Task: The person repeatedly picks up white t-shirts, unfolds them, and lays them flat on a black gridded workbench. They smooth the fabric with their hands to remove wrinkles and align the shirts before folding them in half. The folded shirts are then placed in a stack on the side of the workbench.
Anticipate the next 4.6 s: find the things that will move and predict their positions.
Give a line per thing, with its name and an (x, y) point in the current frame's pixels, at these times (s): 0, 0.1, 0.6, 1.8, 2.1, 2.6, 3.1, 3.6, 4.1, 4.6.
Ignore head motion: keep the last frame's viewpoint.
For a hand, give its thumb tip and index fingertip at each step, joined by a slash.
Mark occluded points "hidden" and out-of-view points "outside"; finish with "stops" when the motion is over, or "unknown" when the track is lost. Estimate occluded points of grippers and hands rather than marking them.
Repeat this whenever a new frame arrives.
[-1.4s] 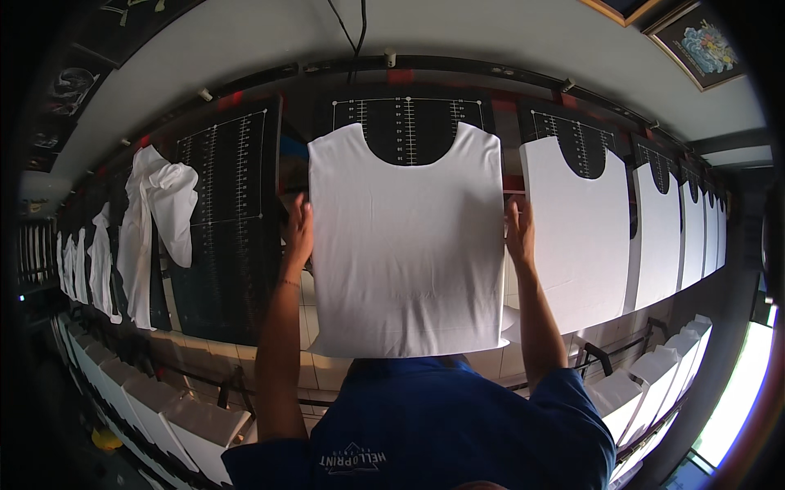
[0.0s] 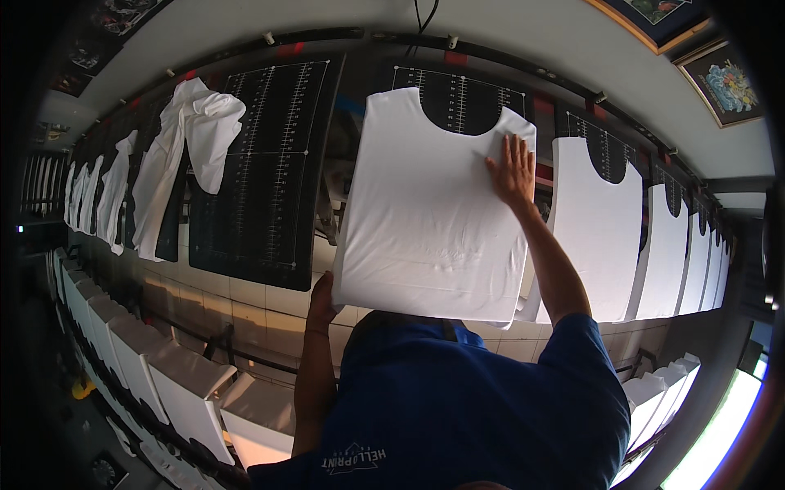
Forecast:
white t-shirt panel: (213, 132) (213, 132) (213, 132) (213, 132) (213, 132) (196, 129) (191, 204) (176, 197) (123, 205) (134, 102)
left hand: (327, 272)/(342, 271) (325, 284)/(338, 287) (330, 337)/(335, 343) (193, 278)/(192, 277) (168, 212)/(158, 207) (162, 222)/(157, 215) (179, 196)/(186, 188) (185, 260)/(173, 245) (129, 236)/(129, 221) unknown
right hand: (471, 180)/(483, 150) (411, 284)/(400, 254) (358, 142)/(363, 109) (460, 268)/(476, 243) (418, 214)/(437, 203) (212, 166)/(216, 161) (187, 223)/(186, 215) (193, 265)/(187, 226) (73, 302)/(52, 214) outside

